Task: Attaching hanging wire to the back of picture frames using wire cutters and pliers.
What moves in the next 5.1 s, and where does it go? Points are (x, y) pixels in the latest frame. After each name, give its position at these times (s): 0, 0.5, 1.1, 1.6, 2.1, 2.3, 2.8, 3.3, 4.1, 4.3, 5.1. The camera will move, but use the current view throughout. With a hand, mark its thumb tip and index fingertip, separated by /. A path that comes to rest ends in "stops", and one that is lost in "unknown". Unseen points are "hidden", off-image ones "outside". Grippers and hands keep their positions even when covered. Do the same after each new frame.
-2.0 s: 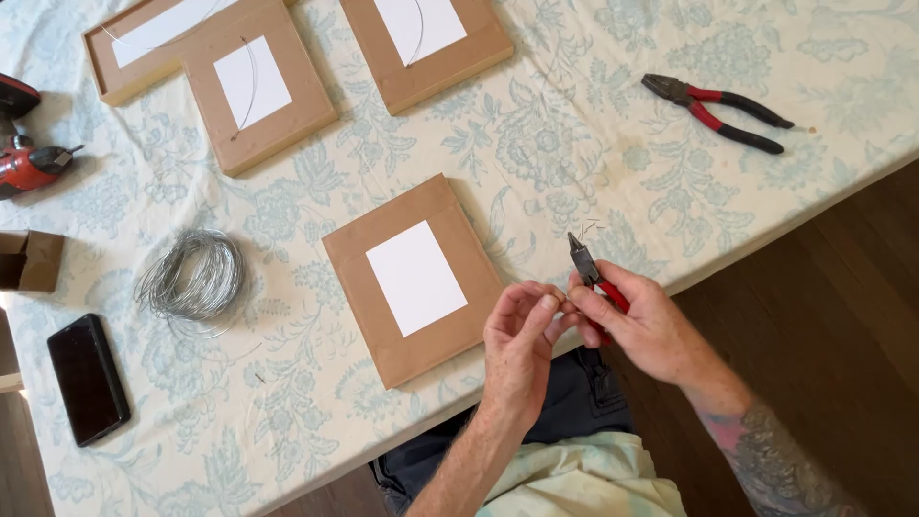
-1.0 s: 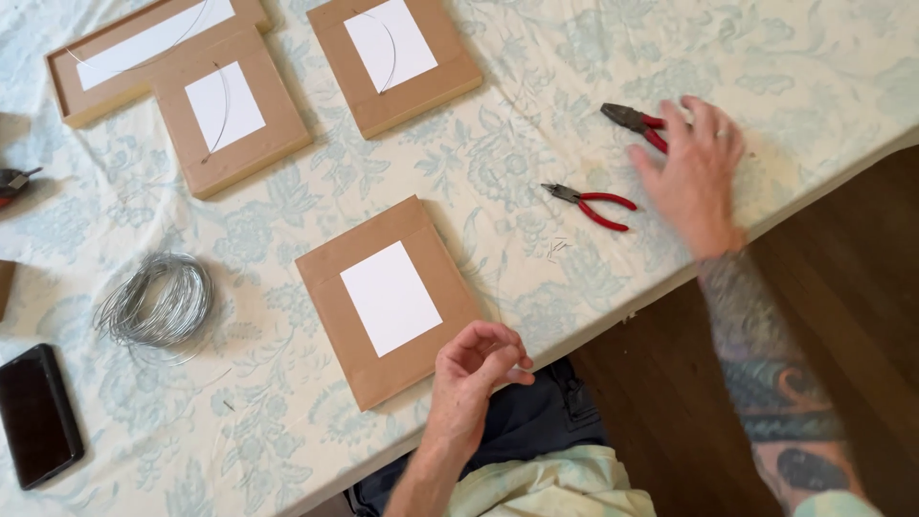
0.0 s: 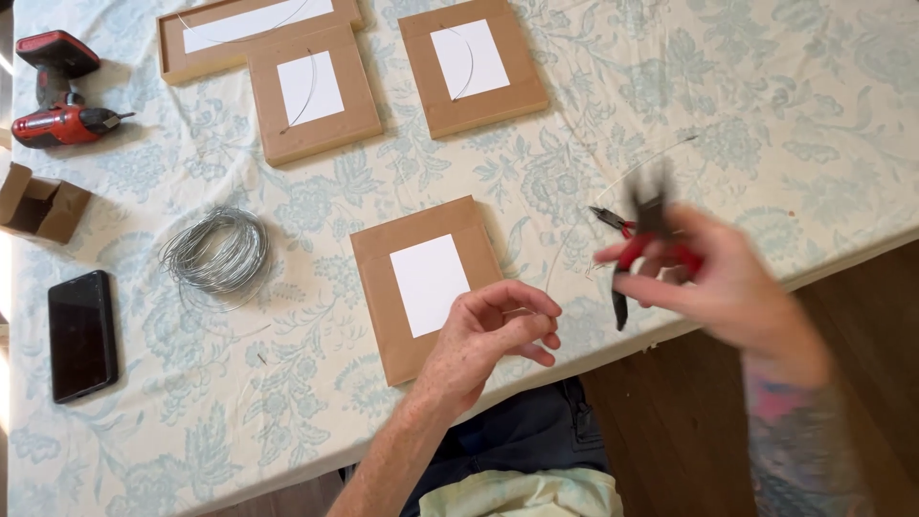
large red and black pliers: (650, 241) (682, 281) (656, 267) (694, 280) (623, 292) (612, 311) (606, 290) (605, 295) (605, 307) (610, 318) (608, 324)
short piece of hanging wire: (589, 205) (581, 210) (640, 259) (693, 304) (760, 371) (774, 380) (770, 385) (765, 391) (774, 410) (767, 422) (775, 418)
left hand: (550, 324)/(558, 314) (540, 336)/(547, 326) (547, 356)/(562, 350) (535, 331)/(539, 330) (575, 326)/(580, 320) (587, 330)/(594, 328) (599, 348)/(598, 356) (600, 355)/(597, 359) (595, 369)/(599, 364) (600, 378)/(602, 372) (615, 385)/(613, 378)
right hand: (609, 289)/(624, 243) (630, 321)/(601, 272) (578, 315)/(591, 296) (595, 298)/(611, 293) (583, 307)/(579, 276) (579, 281)/(569, 279) (590, 263)/(579, 238) (593, 254)/(582, 243) (588, 264)/(575, 251) (588, 275)/(582, 276) (585, 291)/(570, 274)

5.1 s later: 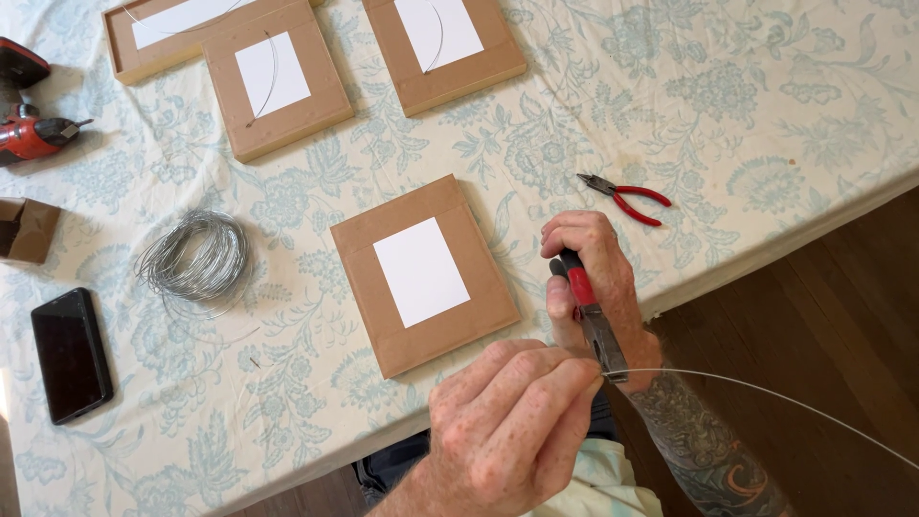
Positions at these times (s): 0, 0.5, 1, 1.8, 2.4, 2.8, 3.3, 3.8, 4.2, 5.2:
large red and black pliers: (587, 306) (589, 310) (587, 314) (701, 161) (705, 143) (710, 156) stops
brown-backed picture frame with white label: (421, 273) (421, 273) (421, 273) (421, 273) (421, 273) (421, 273) (526, 152) (607, 27) (592, 10) (590, 13)
short piece of hanging wire: (768, 392) (770, 392) (774, 393) (505, 297) (419, 266) (419, 262) (522, 140) (608, 12) outside outside
left hand: (589, 379)/(589, 370) (582, 393)/(594, 378) (576, 382)/(590, 369) (449, 322)/(451, 331) (355, 327)/(357, 335) (366, 341)/(344, 314) (503, 230)/(444, 180) (593, 82)/(547, 39) (583, 61)/(540, 21) (575, 61)/(556, 29)
right hand: (563, 272)/(547, 254) (562, 270)/(554, 261) (560, 277)/(550, 272) (679, 184)/(697, 174) (694, 150)/(715, 124) (492, 285)/(495, 245) (597, 168)/(607, 130) (667, 11)/(666, 22) outside/(652, 13) outside

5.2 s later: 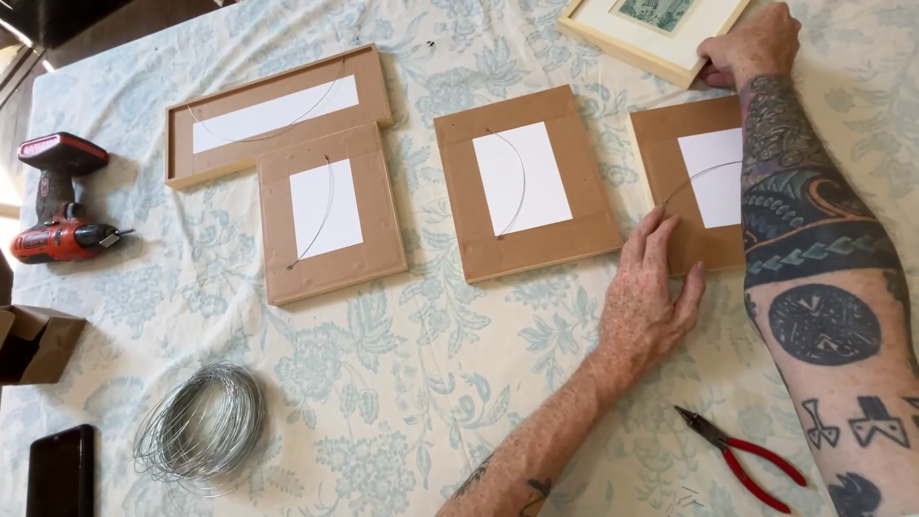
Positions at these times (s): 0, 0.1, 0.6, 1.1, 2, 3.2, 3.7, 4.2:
wooden picture frame with green print and red sticker on back: (653, 22) (653, 23) (652, 14) outside outside outside outside outside
coil of silver wire: (202, 422) (202, 422) (202, 422) (202, 422) (202, 422) (202, 422) (202, 422) (199, 470)
left hand: (697, 268)/(676, 218) (698, 266)/(678, 219) (698, 266)/(683, 225) (700, 270)/(689, 233) outside outside (272, 486)/(233, 412) (241, 481)/(225, 479)
right hand: (703, 46)/(763, 15) (705, 44)/(764, 11) (726, 17)/(739, 8) outside outside/(596, 487) outside/(525, 490) outside outside

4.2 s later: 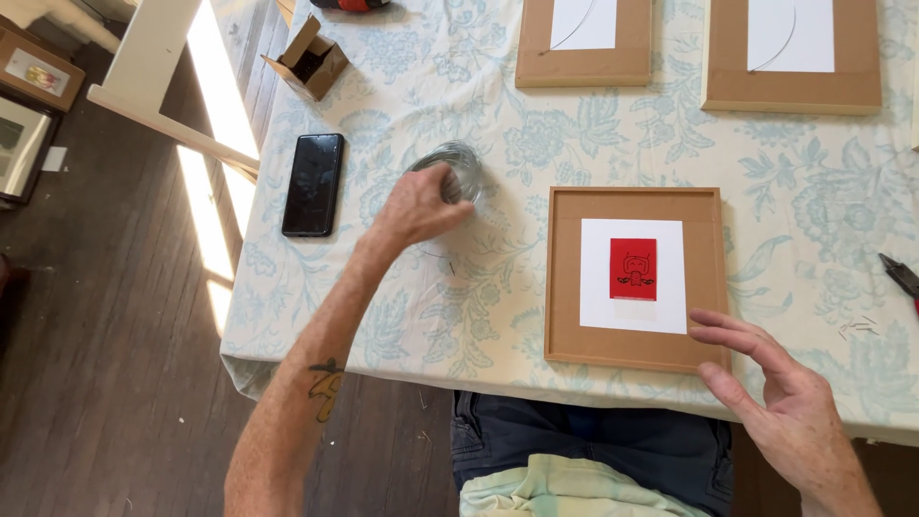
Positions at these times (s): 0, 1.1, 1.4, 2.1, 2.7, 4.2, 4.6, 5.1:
coil of silver wire: (448, 178) (556, 332) (524, 283) (548, 313) (538, 310) (548, 320) (554, 306) (520, 254)
left hand: (464, 206)/(453, 201) (527, 317)/(534, 329) (471, 273)/(490, 299) (507, 306)/(522, 329) (488, 303)/(508, 328) (498, 327)/(515, 349) (507, 308)/(527, 325) (494, 267)/(505, 313)
right hand: (705, 370)/(690, 338) (587, 296)/(563, 254) (632, 346)/(628, 300) (698, 284)/(689, 258) (699, 287)/(692, 276) (680, 252)/(674, 244) (642, 274)/(653, 259) (491, 367)/(497, 369)

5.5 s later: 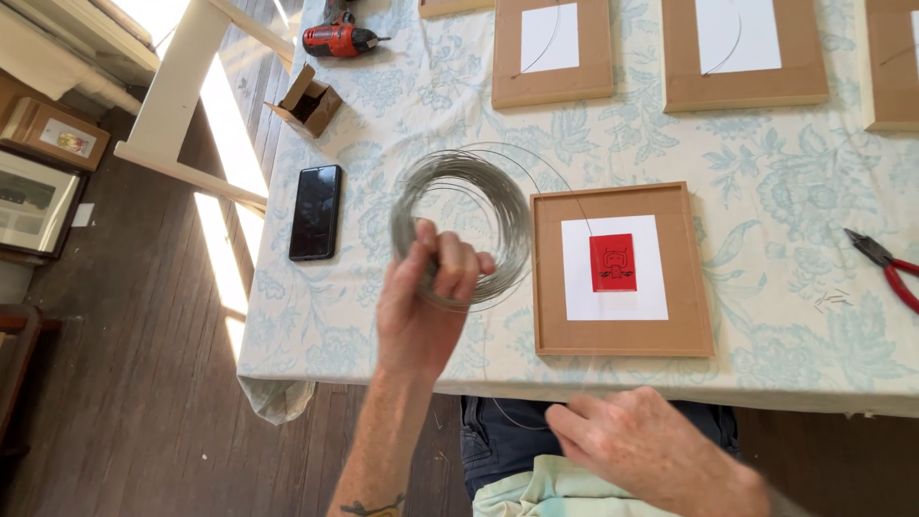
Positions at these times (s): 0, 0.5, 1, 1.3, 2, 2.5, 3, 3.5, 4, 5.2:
coil of silver wire: (461, 230) (445, 217) (513, 344) (493, 270) (456, 215) (460, 227) stops
left hand: (423, 247)/(435, 250) (399, 263)/(394, 189) (534, 393)/(514, 393) (509, 314)/(514, 313) (491, 259)/(476, 248) (505, 327)/(513, 324) (525, 328)/(529, 325) (530, 333)/(533, 324) (533, 331)/(535, 327) (531, 325)/(534, 326)
right hand: (561, 435)/(578, 435) (601, 328)/(590, 333) (610, 301)/(610, 297) (592, 319)/(619, 254) (558, 312)/(556, 313) (547, 312)/(554, 312) (724, 331)/(705, 312) (722, 320)/(723, 313) (715, 320)/(719, 301) (710, 319)/(718, 305)

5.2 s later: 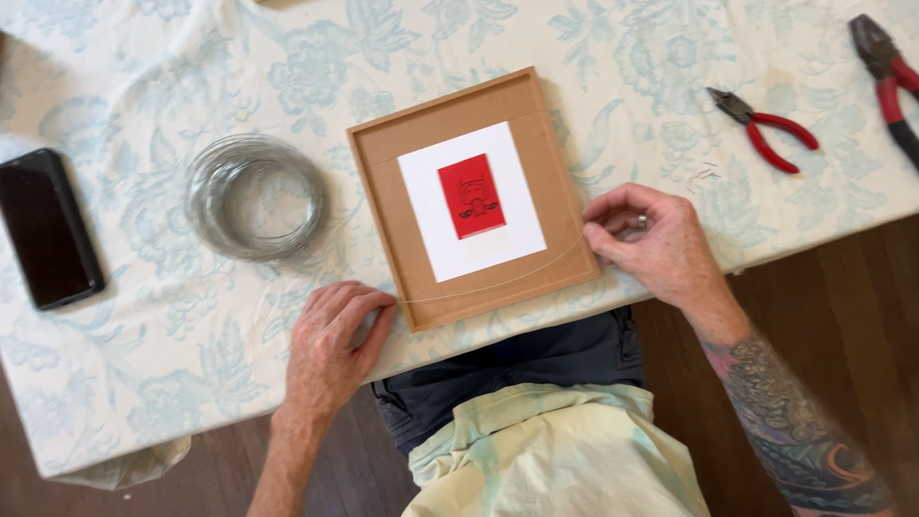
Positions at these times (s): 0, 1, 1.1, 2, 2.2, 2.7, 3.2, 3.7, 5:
small red-handled cutting pliers: (760, 125) (760, 125) (760, 125) (551, 243) (510, 267) (365, 292) (300, 280) (319, 266) (347, 179)
left hand: (390, 302)/(393, 303) (354, 296)/(351, 301) (354, 296)/(352, 301) (337, 279)/(328, 280) (325, 274)/(317, 280) (310, 273)/(298, 281) (304, 271)/(294, 277) (302, 270)/(291, 273) (277, 262)/(266, 258)

